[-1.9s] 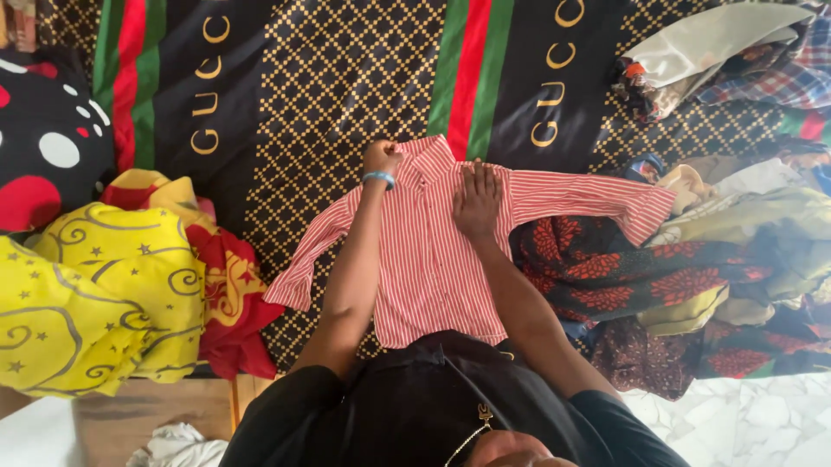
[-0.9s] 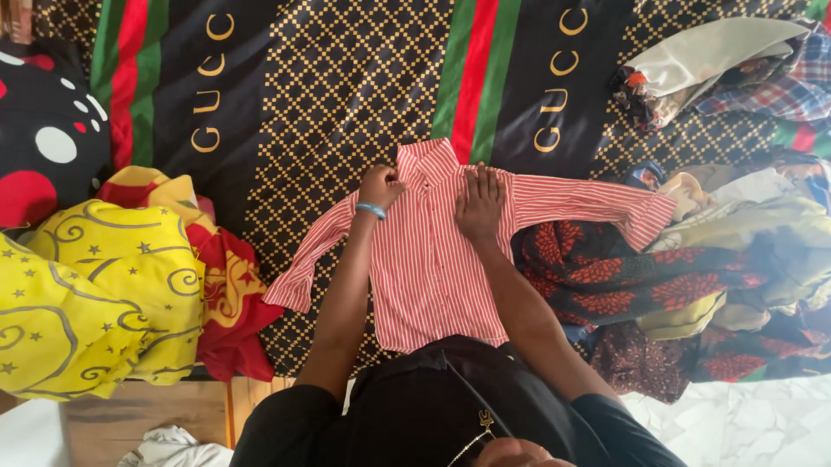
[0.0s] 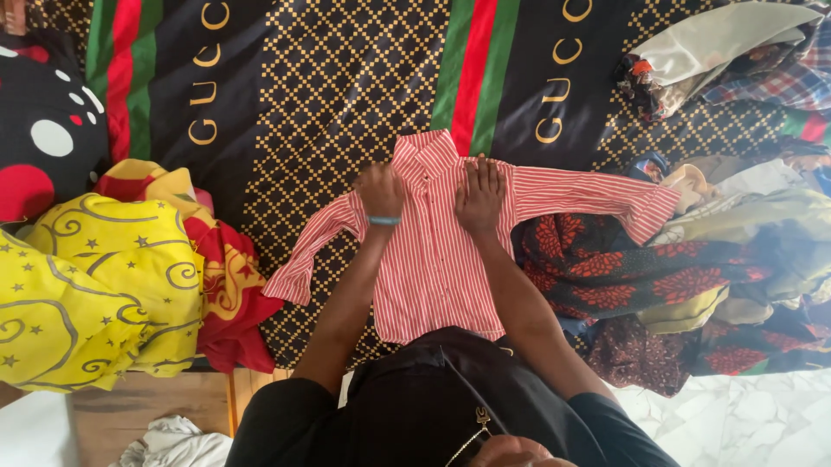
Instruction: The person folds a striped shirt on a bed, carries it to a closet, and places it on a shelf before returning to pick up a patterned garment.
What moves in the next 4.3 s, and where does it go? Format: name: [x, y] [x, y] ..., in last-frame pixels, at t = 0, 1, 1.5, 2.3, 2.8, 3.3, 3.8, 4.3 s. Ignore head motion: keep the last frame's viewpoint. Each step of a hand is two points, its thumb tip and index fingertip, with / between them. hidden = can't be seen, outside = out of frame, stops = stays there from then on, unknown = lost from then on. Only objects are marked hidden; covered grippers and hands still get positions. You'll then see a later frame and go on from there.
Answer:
red and white striped shirt: [438, 241] [453, 243] [446, 244] [452, 239] [456, 256] [418, 252] stops
left hand: [396, 170]/[388, 165] [437, 194]/[430, 199] [429, 193]/[427, 197] [439, 205]/[435, 192] [435, 217]/[425, 194] [399, 209]/[390, 188] [403, 248]/[381, 223] [408, 227]/[382, 203]
right hand: [460, 186]/[470, 160] [443, 181]/[448, 171] [433, 183]/[441, 184] [437, 183]/[435, 177] [432, 203]/[432, 190] [444, 190]/[448, 166] [441, 236]/[456, 206] [425, 245]/[423, 215]

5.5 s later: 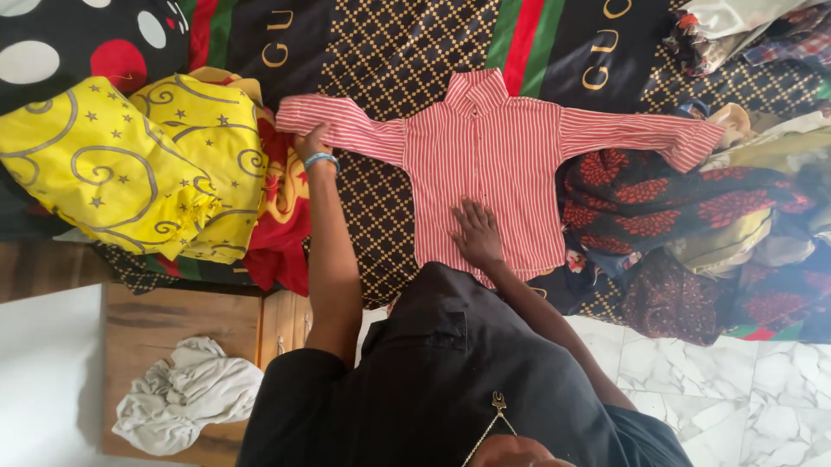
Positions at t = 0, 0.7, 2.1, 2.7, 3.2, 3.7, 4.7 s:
red and white striped shirt: [482, 179] [484, 177] [463, 194] [449, 290] [477, 249] [463, 257] [486, 251]
left hand: [329, 126]/[304, 109] [298, 131]/[289, 130] [282, 166]/[272, 146] [398, 170]/[398, 156] [377, 169]/[377, 150] [397, 182]/[402, 185] [405, 174]/[402, 174]
right hand: [450, 232]/[453, 205] [408, 185]/[405, 154] [390, 144]/[410, 101] [445, 154]/[425, 154] [497, 197]/[459, 193] [466, 249]/[469, 232] [505, 245]/[510, 241]

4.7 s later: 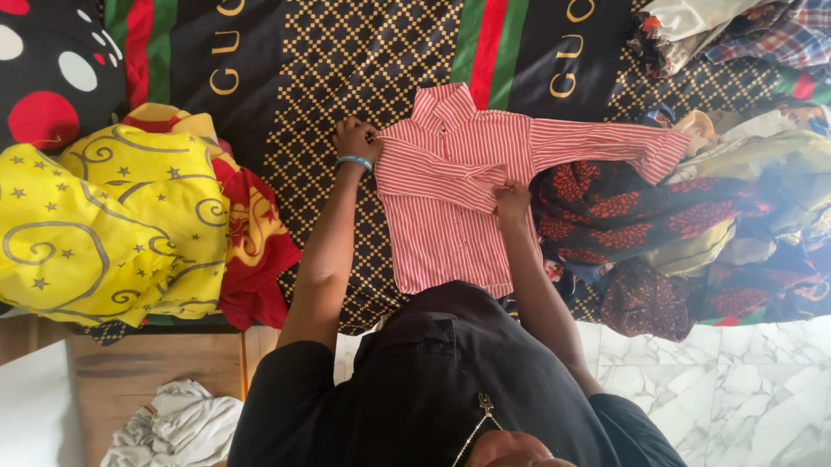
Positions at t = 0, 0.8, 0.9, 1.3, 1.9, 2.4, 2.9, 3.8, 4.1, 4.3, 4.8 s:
red and white striped shirt: [456, 192] [442, 196] [442, 195] [435, 204] [432, 205] [430, 204] [436, 197] [437, 202] [433, 200] stops
left hand: [378, 138]/[375, 139] [417, 183]/[390, 149] [424, 188]/[392, 148] [419, 211]/[387, 155] [406, 219]/[377, 156] [443, 195]/[446, 181] [448, 216]/[439, 171] [430, 216]/[421, 175] [429, 219]/[417, 170] [428, 224]/[417, 169] [417, 198]/[399, 169]
right hand: [494, 187]/[499, 182] [486, 201]/[493, 189] [486, 203]/[489, 190] [476, 188]/[477, 182] [481, 195]/[476, 189] [477, 204]/[472, 193] [476, 203]/[470, 192] [461, 196]/[476, 177] [457, 215]/[459, 201] [436, 222]/[436, 206] [446, 227]/[440, 219]

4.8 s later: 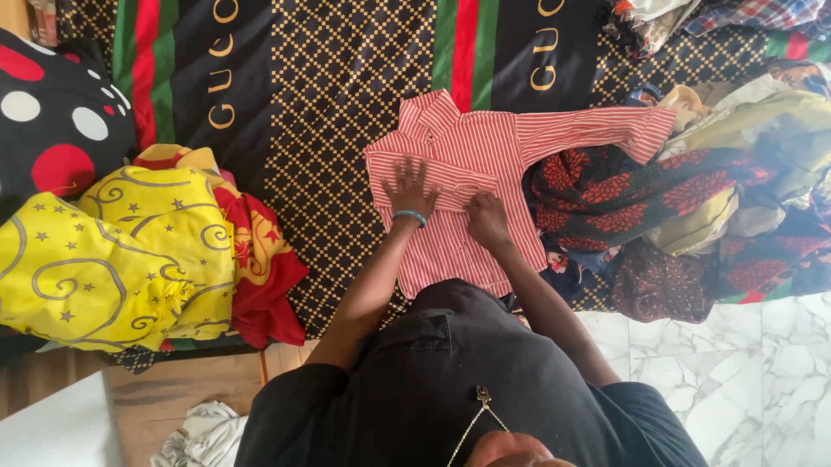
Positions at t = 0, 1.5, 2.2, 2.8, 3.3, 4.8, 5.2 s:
red and white striped shirt: [453, 193] [446, 201] [460, 217] [465, 230] [462, 193] [467, 200] [468, 200]
left hand: [442, 186]/[423, 158] [415, 191]/[372, 157] [491, 245]/[480, 200] [482, 214]/[470, 199] [397, 178]/[424, 179] [436, 196]/[430, 191] [426, 190]/[417, 205]
right hand: [471, 215]/[464, 207] [462, 209]/[493, 178] [639, 153]/[658, 159] [547, 179]/[545, 173] [461, 235]/[447, 218] [526, 133]/[536, 139] [528, 134]/[540, 145]

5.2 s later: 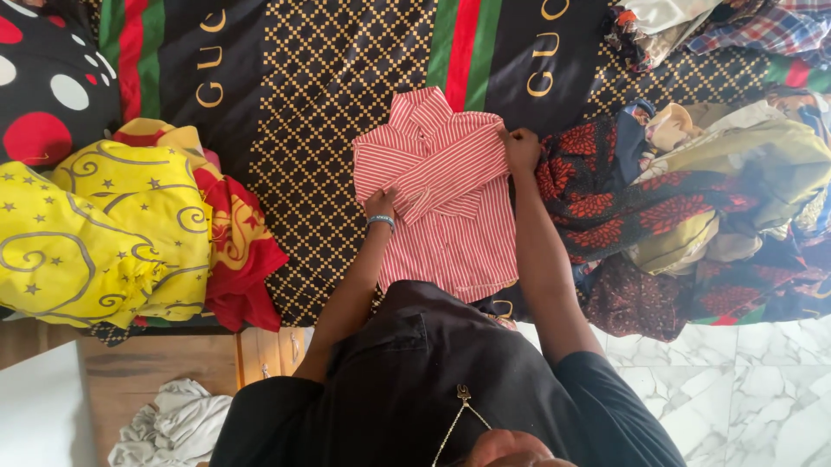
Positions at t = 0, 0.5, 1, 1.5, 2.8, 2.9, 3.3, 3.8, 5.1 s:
red and white striped shirt: [439, 196] [437, 198] [434, 193] [436, 191] [426, 201] [426, 201] [410, 221] [403, 223] [417, 248]
left hand: [396, 185]/[387, 201] [436, 191]/[418, 168] [445, 207]/[436, 178] [445, 207]/[434, 173] [433, 180]/[418, 156] [433, 168]/[425, 152] [467, 132]/[455, 138] [462, 143]/[456, 134] [427, 204]/[415, 184]
right hand: [497, 127]/[509, 138] [498, 153]/[503, 143] [497, 146]/[501, 140] [503, 165]/[510, 137] [484, 154]/[501, 131] [467, 168]/[474, 144] [433, 205]/[445, 177] [410, 210]/[433, 179] [435, 183]/[446, 164]

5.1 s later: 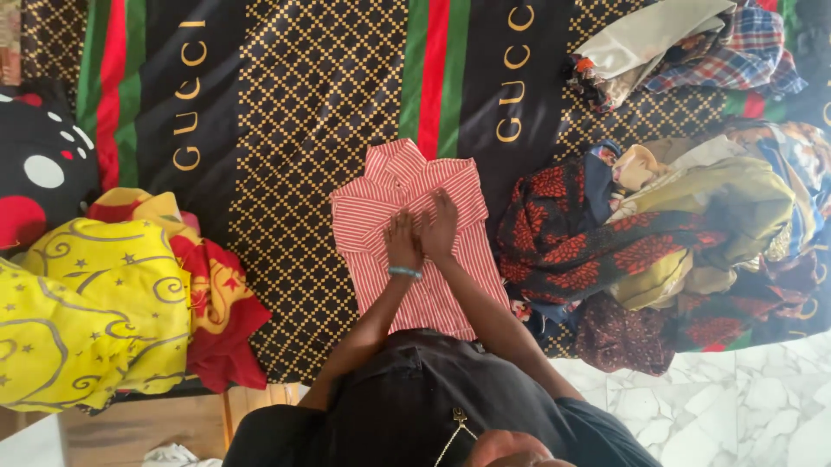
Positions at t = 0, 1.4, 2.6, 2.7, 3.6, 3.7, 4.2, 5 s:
left hand: [417, 229]/[405, 210] [410, 238]/[389, 215] [400, 255]/[377, 232] [403, 253]/[379, 230] [411, 246]/[393, 222] [410, 247]/[393, 222] [411, 247]/[394, 223] [404, 245]/[384, 225]
right hand: [424, 209]/[435, 190] [422, 222]/[436, 191] [432, 218]/[452, 189] [434, 217]/[455, 189] [443, 206]/[462, 177] [441, 208]/[461, 181] [432, 224]/[449, 193] [412, 254]/[423, 224]

